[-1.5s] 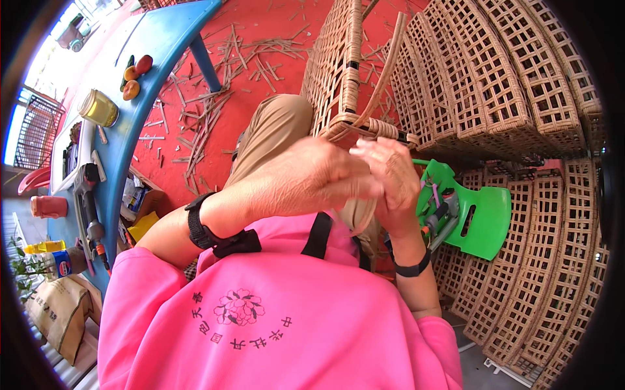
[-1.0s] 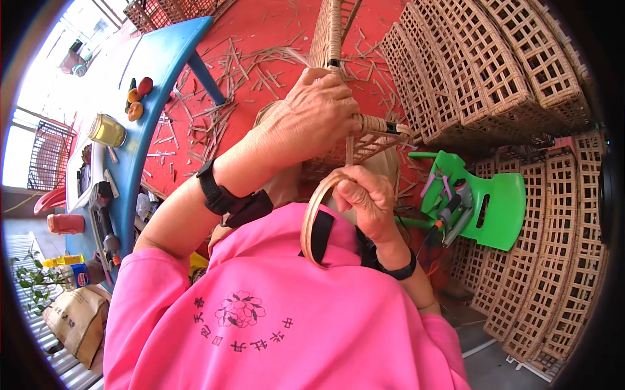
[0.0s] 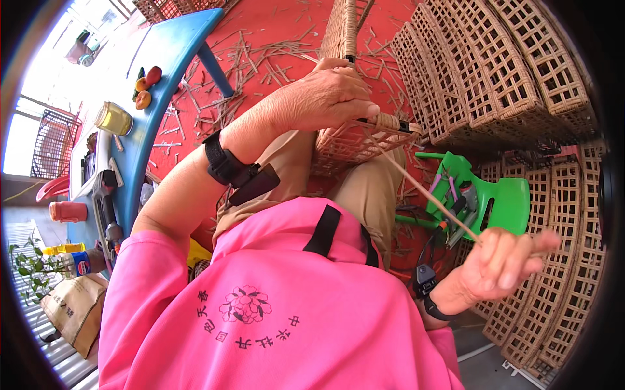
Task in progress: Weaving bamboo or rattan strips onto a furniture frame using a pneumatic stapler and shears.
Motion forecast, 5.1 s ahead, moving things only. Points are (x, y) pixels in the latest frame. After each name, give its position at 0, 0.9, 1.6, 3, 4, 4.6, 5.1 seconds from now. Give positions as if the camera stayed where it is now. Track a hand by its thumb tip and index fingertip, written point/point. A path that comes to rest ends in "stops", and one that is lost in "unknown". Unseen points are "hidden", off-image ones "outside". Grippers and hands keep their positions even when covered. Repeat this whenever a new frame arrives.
woven rattan furniture frame: (344, 88) (342, 83) (342, 80) (340, 80) (337, 71) (341, 89) (340, 89)
long rattan strip: (430, 197) (326, 168) (324, 170) (330, 165) (376, 69) (400, 19) (358, 76)
left hand: (370, 115)/(363, 107) (377, 104)/(360, 105) (376, 102)/(362, 103) (371, 94)/(362, 106) (370, 113)/(367, 109) (372, 90)/(368, 82) (372, 56)/(361, 49)
right hand: (542, 263)/(539, 240) (359, 143)/(348, 135) (357, 153)/(350, 140) (360, 137)/(369, 131) unknown

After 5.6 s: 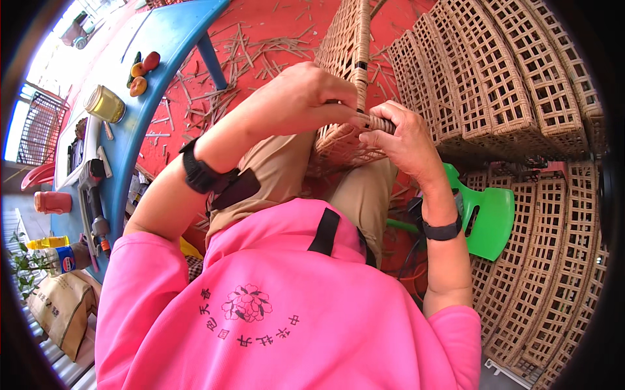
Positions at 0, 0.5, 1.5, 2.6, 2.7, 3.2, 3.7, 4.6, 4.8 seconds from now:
long rattan strip: (352, 115) (340, 117) (350, 70) (322, 161) (349, 145) (345, 148) (350, 144) stops
left hand: (355, 118)/(347, 112) (326, 108)/(340, 99) (342, 150)/(367, 145) (299, 163)/(314, 166) (329, 171)/(330, 177) (341, 167)/(346, 170) (345, 157)/(346, 159) (342, 160)/(339, 159) (343, 158)/(339, 160)
right hand: (364, 137)/(372, 122) (359, 137)/(368, 120) (375, 128)/(352, 114) (363, 123)/(367, 113) stops

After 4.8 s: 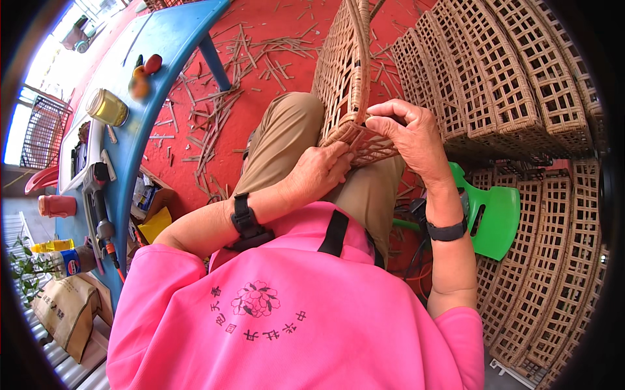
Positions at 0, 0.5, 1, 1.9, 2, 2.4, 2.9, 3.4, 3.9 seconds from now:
long rattan strip: (355, 142) (354, 141) (355, 139) (358, 135) (358, 135) (356, 136) (347, 129) (345, 145) (353, 128)
left hand: (348, 159)/(345, 161) (347, 159)/(344, 162) (354, 155)/(353, 158) (347, 155)/(348, 150) (347, 155)/(349, 150) (357, 149)/(356, 151) (344, 147)/(345, 138) (344, 140)/(337, 136) (351, 139)/(343, 137)

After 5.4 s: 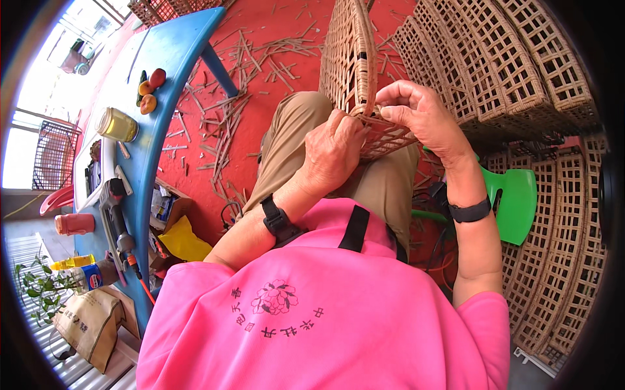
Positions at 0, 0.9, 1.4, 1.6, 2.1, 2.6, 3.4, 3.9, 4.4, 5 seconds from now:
woven rattan furniture frame: (349, 70) (345, 67) (348, 63) (354, 61) (371, 69) (370, 78) (349, 59) (337, 56) (349, 62) (363, 80)
long rattan strip: (369, 88) (380, 60) (369, 67) (374, 87) (376, 46) (454, 21) (385, 135) (380, 123) (389, 98) (380, 61)
left hand: (365, 131)/(359, 132) (368, 134)/(360, 129) (379, 128)/(383, 110) (376, 131)/(383, 119) (369, 100)/(384, 98) unknown
right hand: (381, 112)/(376, 105) (380, 124)/(389, 117) (384, 127)/(389, 86) (393, 124)/(390, 87) (396, 125)/(388, 85) (376, 121)/(381, 93) (426, 81)/(405, 76) (423, 102)/(404, 96) (404, 39)/(384, 39) (383, 30)/(363, 30)

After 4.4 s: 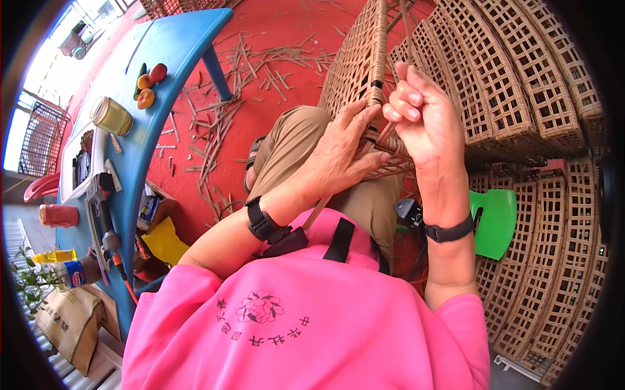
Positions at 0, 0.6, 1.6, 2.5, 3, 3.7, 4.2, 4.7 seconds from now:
woven rattan furniture frame: (356, 83) (367, 101) (360, 96) (359, 96) (356, 97) (356, 93) (359, 93) (368, 90)
long rattan strip: (393, 122) (390, 88) (433, 196) (383, 199) (380, 199) (392, 179) (406, 89) (405, 78)
left hand: (384, 160)/(377, 108) (377, 146)/(369, 117) (359, 186)/(373, 179) (357, 187)/(370, 182) (355, 188)/(365, 183) (357, 184)/(372, 179) (368, 181)/(370, 169) (378, 151)/(378, 129)
right hand: (413, 69)/(395, 67) (398, 60)/(378, 57) (478, 184)/(458, 183) (393, 180)/(384, 195) (384, 166)/(374, 180) (372, 121)/(376, 108) (433, 37)/(427, 37) outside

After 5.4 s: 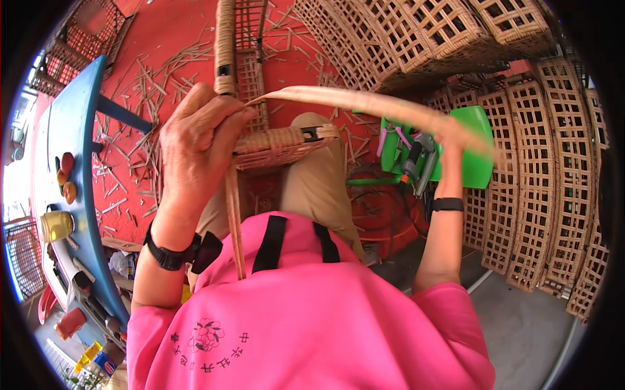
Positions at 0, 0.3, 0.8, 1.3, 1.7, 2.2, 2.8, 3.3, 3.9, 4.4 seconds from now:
woven rattan furniture frame: (244, 97) (243, 97) (229, 89) (215, 81) (201, 73) (202, 75) (197, 76) (194, 86) (197, 91) (246, 102)
long rattan strip: (352, 100) (253, 55) (271, 50) (278, 6) (272, 6) (274, 3) (268, 1) (236, 5) (220, 50) (211, 60)
gray pneumatic stapler: (420, 161) (419, 153) (421, 144) (369, 206) (246, 242) (234, 251) (223, 247) (147, 256) (128, 278) (430, 194)
left hand: (241, 116)/(242, 110) (247, 112)/(237, 110) (256, 108)/(244, 110) (260, 102)/(259, 100) (263, 101)/(258, 102) (268, 100)/(262, 98) (265, 95)/(261, 98) (256, 93)/(252, 108) (240, 86)/(243, 106) (236, 100)/(237, 107)
right hand: (440, 118)/(445, 118) (408, 156)/(418, 163) (417, 153)/(435, 145) (439, 206)/(447, 173) (334, 252)/(347, 249) (339, 256)/(346, 215) (324, 253)/(335, 236) (311, 236)/(330, 227) (300, 233)/(304, 188) (431, 196)/(430, 190)

